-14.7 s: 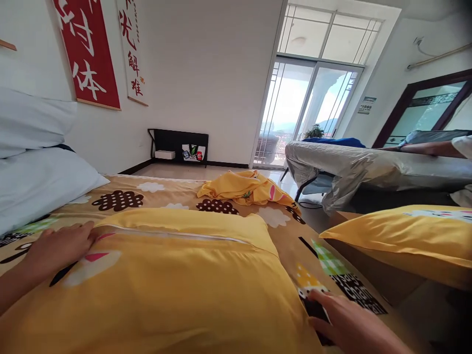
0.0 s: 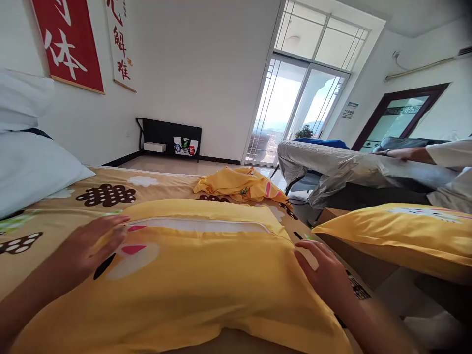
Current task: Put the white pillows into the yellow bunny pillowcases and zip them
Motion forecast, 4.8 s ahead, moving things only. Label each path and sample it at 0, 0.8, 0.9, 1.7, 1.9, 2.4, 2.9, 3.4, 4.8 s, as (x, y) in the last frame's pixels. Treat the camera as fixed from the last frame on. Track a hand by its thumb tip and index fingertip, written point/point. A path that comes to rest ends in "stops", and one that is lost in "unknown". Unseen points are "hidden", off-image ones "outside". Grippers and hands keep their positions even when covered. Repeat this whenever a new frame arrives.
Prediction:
yellow bunny pillowcase with white pillow inside: (199, 267) (191, 269) (189, 270) (217, 254) (220, 250) (223, 247) (225, 246) (226, 248) (232, 252)
left hand: (118, 238)/(124, 221) (110, 244)/(118, 238) (117, 240)/(120, 238) (144, 240)/(142, 239) unknown
right hand: (297, 250)/(295, 246) (280, 246)/(272, 241) (278, 244)/(266, 234) (285, 238)/(278, 238) (285, 243)/(279, 240) (281, 242)/(283, 240) (278, 246)/(282, 241) (279, 245)/(281, 241) (279, 246)/(277, 242)

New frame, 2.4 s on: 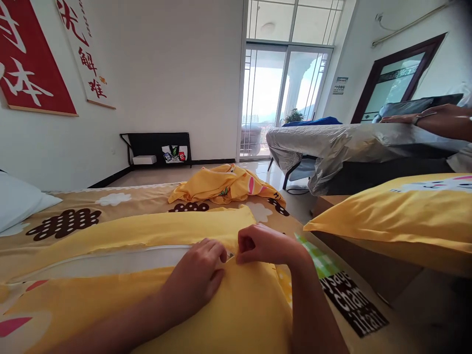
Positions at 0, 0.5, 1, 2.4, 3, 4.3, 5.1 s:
yellow bunny pillowcase with white pillow inside: (147, 285) (149, 283) (155, 285) (159, 291) (156, 287) (161, 291) (154, 292)
left hand: (218, 269)/(222, 268) (221, 280)/(227, 281) (226, 257)/(233, 259) (231, 252)/(229, 261) (222, 270)/(224, 272) (216, 252)/(210, 261) (199, 251)/(195, 256)
right hand: (241, 262)/(245, 256) (237, 267)/(244, 258) (239, 265)/(242, 258) (238, 268)/(237, 262) (242, 262)/(238, 264) (241, 265)/(240, 260) (219, 263)/(209, 270)

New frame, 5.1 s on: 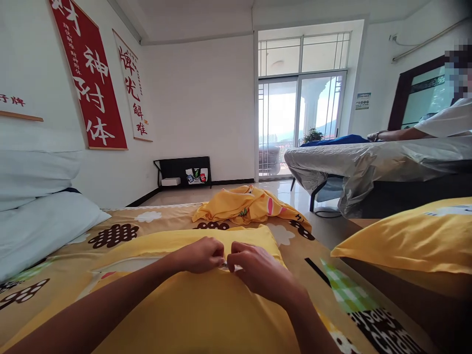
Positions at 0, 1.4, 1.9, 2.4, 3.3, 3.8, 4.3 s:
yellow bunny pillowcase with white pillow inside: (188, 290) (184, 288) (169, 289) (152, 294) (142, 293) (148, 290) (151, 288)
left hand: (222, 261)/(219, 266) (193, 259)/(184, 264) (145, 258)/(136, 265) (123, 260)/(120, 271) (121, 256)/(115, 268) (125, 254)/(126, 263) (108, 253)/(108, 263)
right hand: (239, 273)/(231, 279) (235, 270)/(233, 275) (194, 288)/(185, 278) (153, 287)/(150, 270) (129, 278)/(130, 280) (140, 263)/(142, 265) (140, 256)/(143, 260)

